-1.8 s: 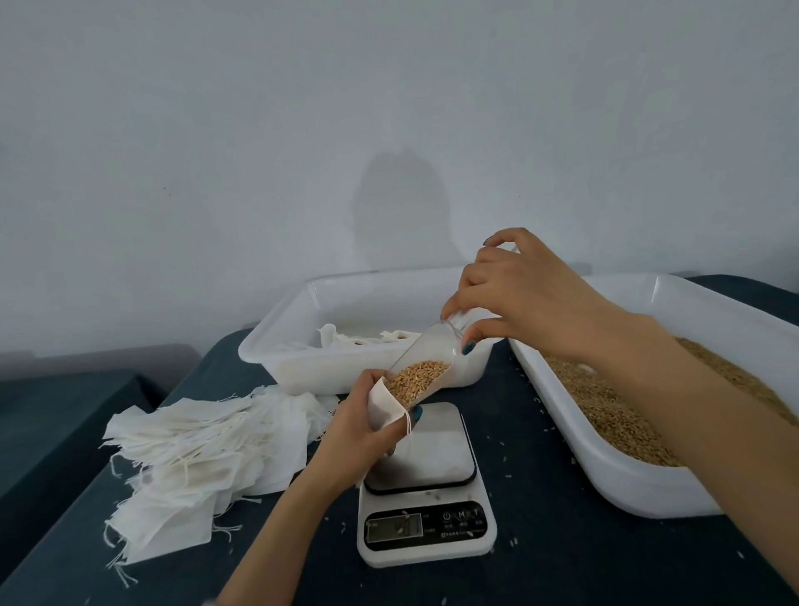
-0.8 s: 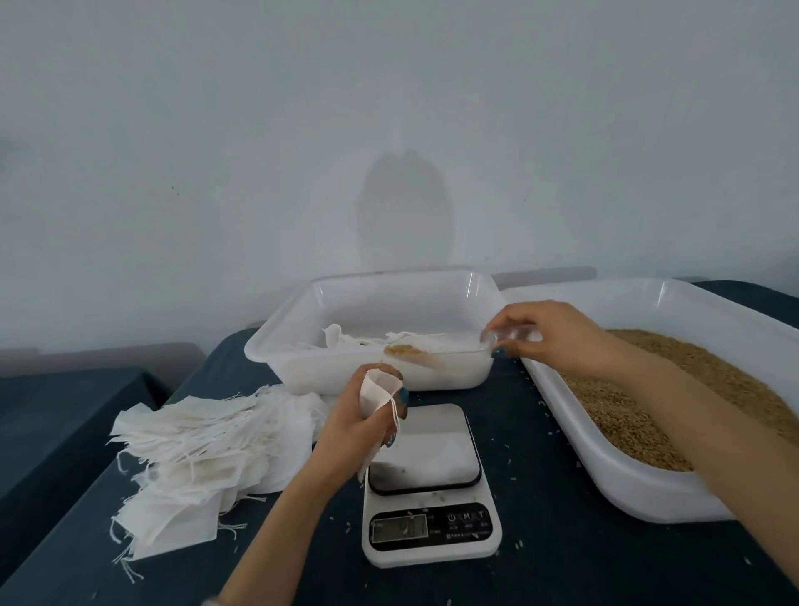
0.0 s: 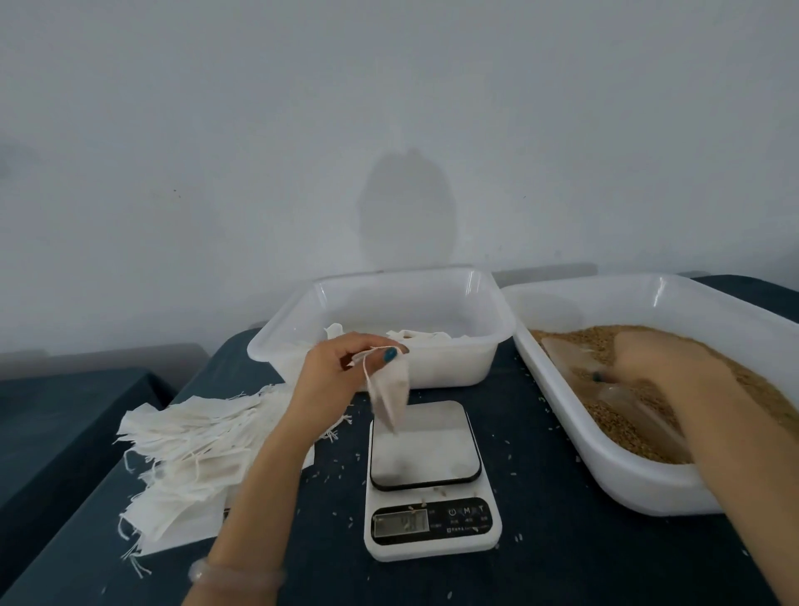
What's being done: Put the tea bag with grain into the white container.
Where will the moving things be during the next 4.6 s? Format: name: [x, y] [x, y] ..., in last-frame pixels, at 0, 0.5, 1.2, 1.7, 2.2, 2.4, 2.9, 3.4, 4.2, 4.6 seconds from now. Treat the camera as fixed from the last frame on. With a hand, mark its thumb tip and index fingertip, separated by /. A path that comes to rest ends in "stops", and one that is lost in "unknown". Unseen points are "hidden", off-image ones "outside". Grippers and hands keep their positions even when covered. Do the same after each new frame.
white drawstring tea bag: [388, 387] [408, 426] [402, 428] [402, 433] [305, 397] [311, 310] [316, 333] stops
white drawstring tea bag: hidden hidden hidden hidden hidden hidden hidden hidden [270, 402] [358, 370]
left hand: [390, 349]/[404, 349] [385, 395]/[391, 398] [355, 372]/[356, 392] [386, 424]/[382, 415] [315, 368]/[306, 373] [285, 285]/[283, 289] [305, 331]/[297, 336] [236, 384]/[227, 387] [265, 390]/[265, 396] [338, 329]/[333, 340]
right hand: [595, 375]/[625, 376] [492, 335]/[488, 299] [485, 395]/[481, 396] [483, 398]/[478, 398] [481, 402]/[475, 401] [481, 402]/[475, 401] [479, 405]/[473, 403] [476, 406]/[472, 404] [476, 406]/[472, 402] [471, 401]/[471, 396]

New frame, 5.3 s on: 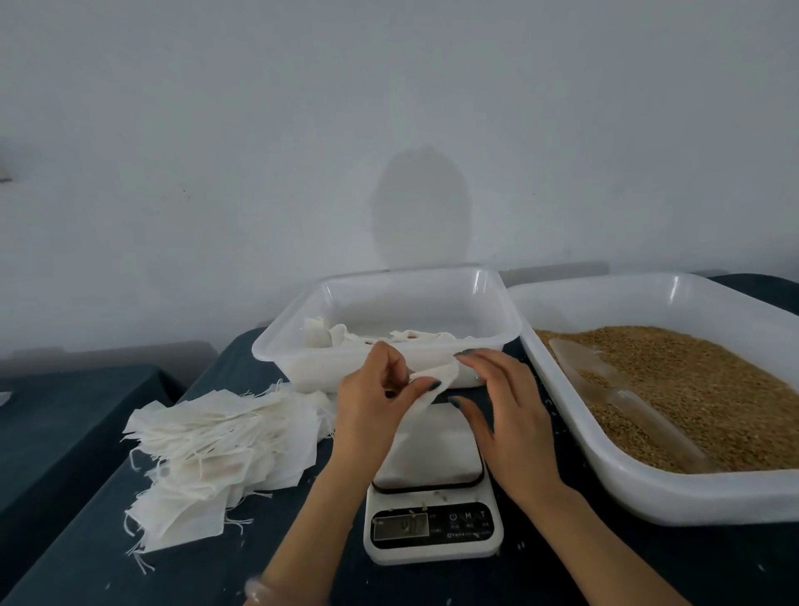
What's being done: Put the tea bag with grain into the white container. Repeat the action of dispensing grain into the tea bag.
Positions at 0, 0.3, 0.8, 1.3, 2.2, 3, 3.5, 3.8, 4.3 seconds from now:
clear plastic scoop: [593, 372] [593, 372] [593, 372] [593, 372] [593, 372] [596, 368] [584, 372] [584, 354] [585, 306]
white drawstring tea bag: [424, 392] [431, 417] [428, 409] [426, 416] [414, 407] [408, 405] [408, 404] [407, 404] [403, 397]
left hand: [431, 377]/[399, 379] [449, 392]/[414, 393] [437, 425]/[436, 373] [438, 432]/[428, 394] [430, 414]/[412, 384] [419, 409]/[403, 388] [422, 410]/[403, 391] [423, 408]/[405, 388] [429, 403]/[415, 387]
right hand: [456, 393]/[464, 357] [445, 404]/[451, 392] [440, 422]/[442, 405] [427, 440]/[432, 423] [534, 323]/[540, 302] [622, 376]/[635, 378] [605, 384]/[600, 391] [603, 363]/[631, 381] [612, 316]/[623, 344]

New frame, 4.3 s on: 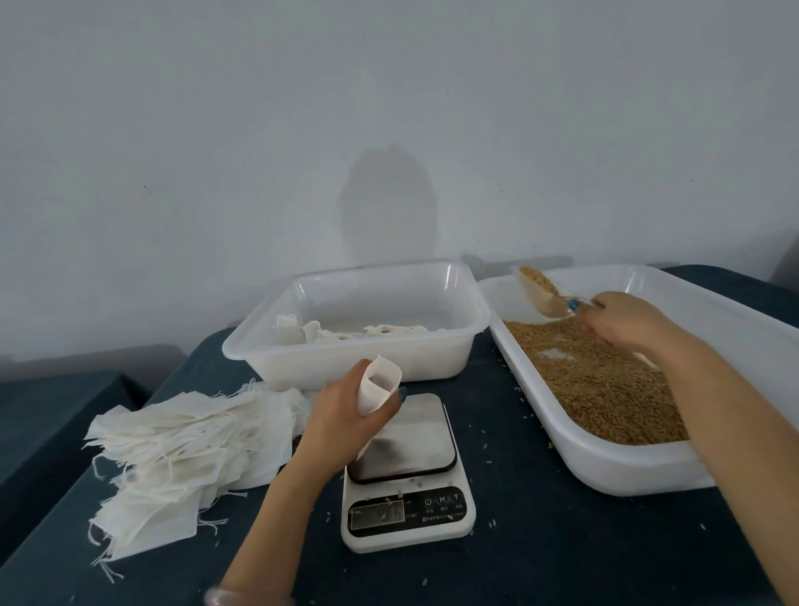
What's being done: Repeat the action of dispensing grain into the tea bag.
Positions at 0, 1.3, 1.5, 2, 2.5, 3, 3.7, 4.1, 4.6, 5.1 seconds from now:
clear plastic scoop: [548, 296] [433, 363] [429, 359] [420, 355] [439, 356] [514, 297] [545, 338] [562, 360] stops
white drawstring tea bag: [377, 389] [384, 413] [382, 413] [379, 408] [373, 401] [364, 387] [389, 413] [382, 418] stops
left hand: [403, 393]/[389, 379] [415, 410]/[398, 390] [417, 407]/[399, 392] [411, 399]/[402, 388] [402, 388]/[400, 385] [370, 359]/[385, 378] [372, 374]/[384, 380] [355, 357]/[370, 364] [328, 353]/[340, 364] [365, 381]/[350, 392]
right hand: [573, 305]/[584, 332] [467, 333]/[449, 317] [459, 327]/[444, 313] [458, 314]/[441, 299] [484, 338]/[469, 339] [544, 300]/[552, 313] [514, 322]/[524, 300] [422, 363]/[425, 362] [472, 381]/[469, 390] [472, 383]/[468, 393]

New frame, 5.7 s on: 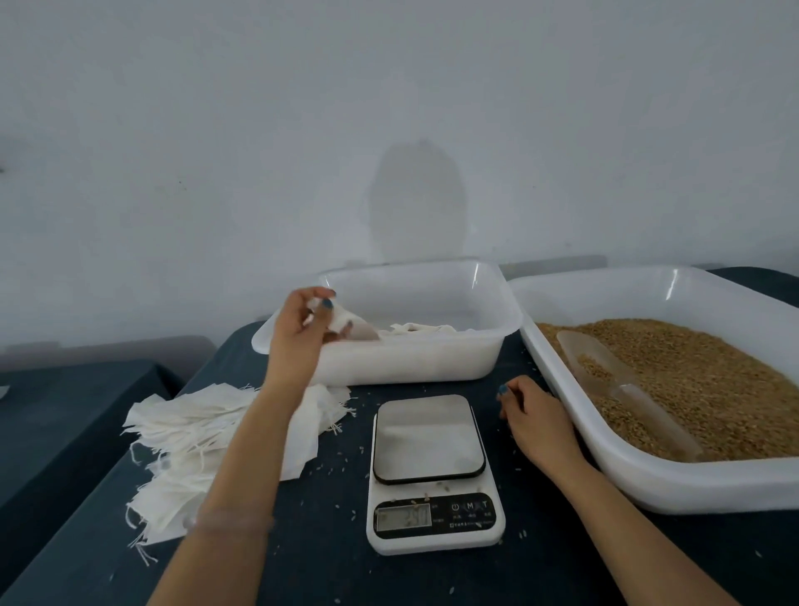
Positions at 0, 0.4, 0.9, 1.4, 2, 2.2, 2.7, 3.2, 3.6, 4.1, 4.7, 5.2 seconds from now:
white drawstring tea bag: [346, 324] [314, 324] [306, 328] stops
white drawstring tea bag: hidden hidden hidden hidden [280, 410] [283, 406] [396, 348] [427, 375] [439, 383] [438, 392] [435, 406] [439, 400]
left hand: [322, 304]/[332, 298] [297, 311]/[305, 312] [211, 348]/[201, 341] [279, 401]/[267, 395] [291, 403]/[288, 401] [276, 374]/[272, 393] [370, 334]/[381, 345] [428, 374]/[407, 387] [420, 388]/[407, 395] [464, 413]/[439, 361] [441, 426]/[439, 383] [452, 421]/[441, 376]
right hand: [502, 388]/[499, 395] [499, 387]/[497, 397] [498, 391]/[496, 398] [497, 393]/[496, 400] [494, 392]/[494, 401] [496, 392]/[493, 401] [493, 382]/[489, 392] [470, 386]/[475, 361] [447, 396]/[447, 383] [447, 405]/[449, 395] [422, 428]/[447, 403] [445, 403]/[448, 404]

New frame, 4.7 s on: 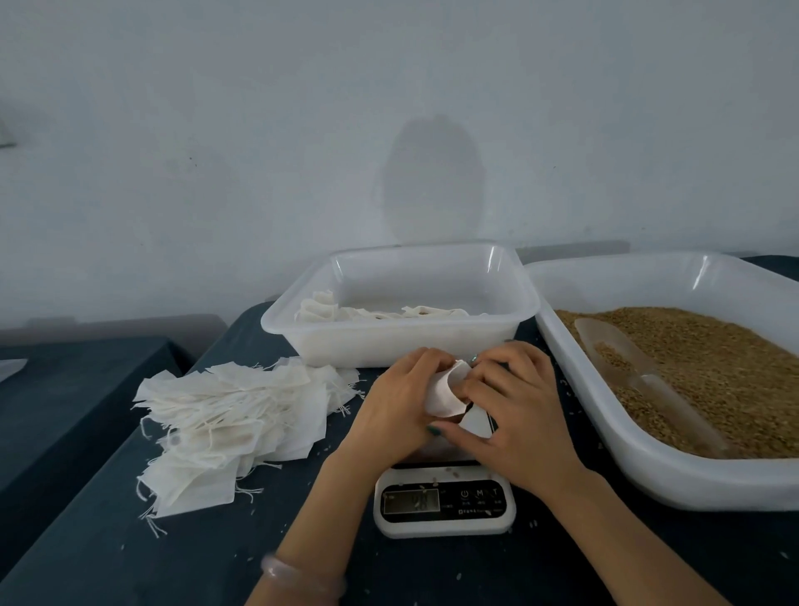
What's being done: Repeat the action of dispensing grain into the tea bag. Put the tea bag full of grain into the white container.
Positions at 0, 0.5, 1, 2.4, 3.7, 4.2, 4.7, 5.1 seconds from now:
clear plastic scoop: [618, 354] [618, 354] [618, 354] [618, 354] [607, 330] [603, 351] [606, 307] [576, 279]
white drawstring tea bag: [447, 391] [451, 385] [449, 382] [442, 372] [428, 365] [426, 369] [414, 358] [419, 362]
left hand: [451, 411]/[451, 368] [464, 407]/[453, 361] [461, 402]/[444, 373] [447, 388]/[430, 362] [434, 378]/[420, 359] [435, 382]/[419, 359] [435, 367]/[419, 349] [440, 373]/[422, 350]
right hand: [433, 413]/[459, 389] [457, 388]/[460, 390] [455, 389]/[456, 390] [504, 381]/[491, 360] [635, 352]/[641, 354] [597, 355]/[610, 373] [619, 309]/[621, 338] [621, 295]/[611, 292]

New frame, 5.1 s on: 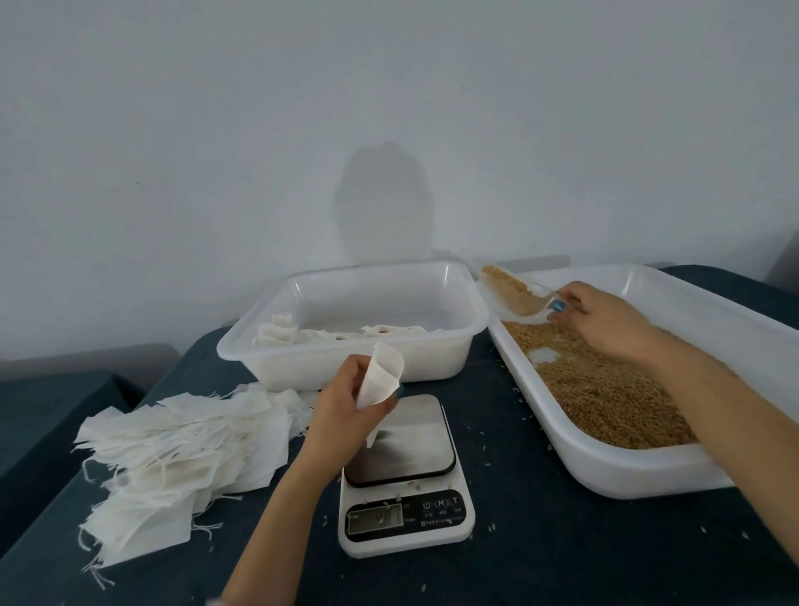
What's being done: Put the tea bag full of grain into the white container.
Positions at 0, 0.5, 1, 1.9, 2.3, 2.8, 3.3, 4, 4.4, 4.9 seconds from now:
clear plastic scoop: [518, 294] [448, 350] [433, 360] [426, 346] [433, 350] [489, 294] [547, 359] stops
white drawstring tea bag: [378, 380] [382, 383] [384, 402] [381, 403] [378, 401] [371, 403] [387, 394] [368, 421] stops
left hand: [398, 389]/[380, 368] [398, 394]/[381, 373] [419, 406]/[396, 377] [413, 394]/[396, 378] [410, 385]/[396, 377] [373, 360]/[390, 380] [378, 345]/[401, 357] [327, 350]/[356, 366] [313, 357]/[326, 374] [341, 376]/[324, 406]
right hand: [558, 307]/[550, 304] [501, 334]/[473, 328] [469, 330]/[445, 319] [464, 304]/[437, 293] [478, 322]/[455, 320] [525, 306]/[513, 299] [569, 366]/[593, 372] [442, 378]/[449, 386] [451, 390]/[460, 403] [450, 392]/[458, 404]

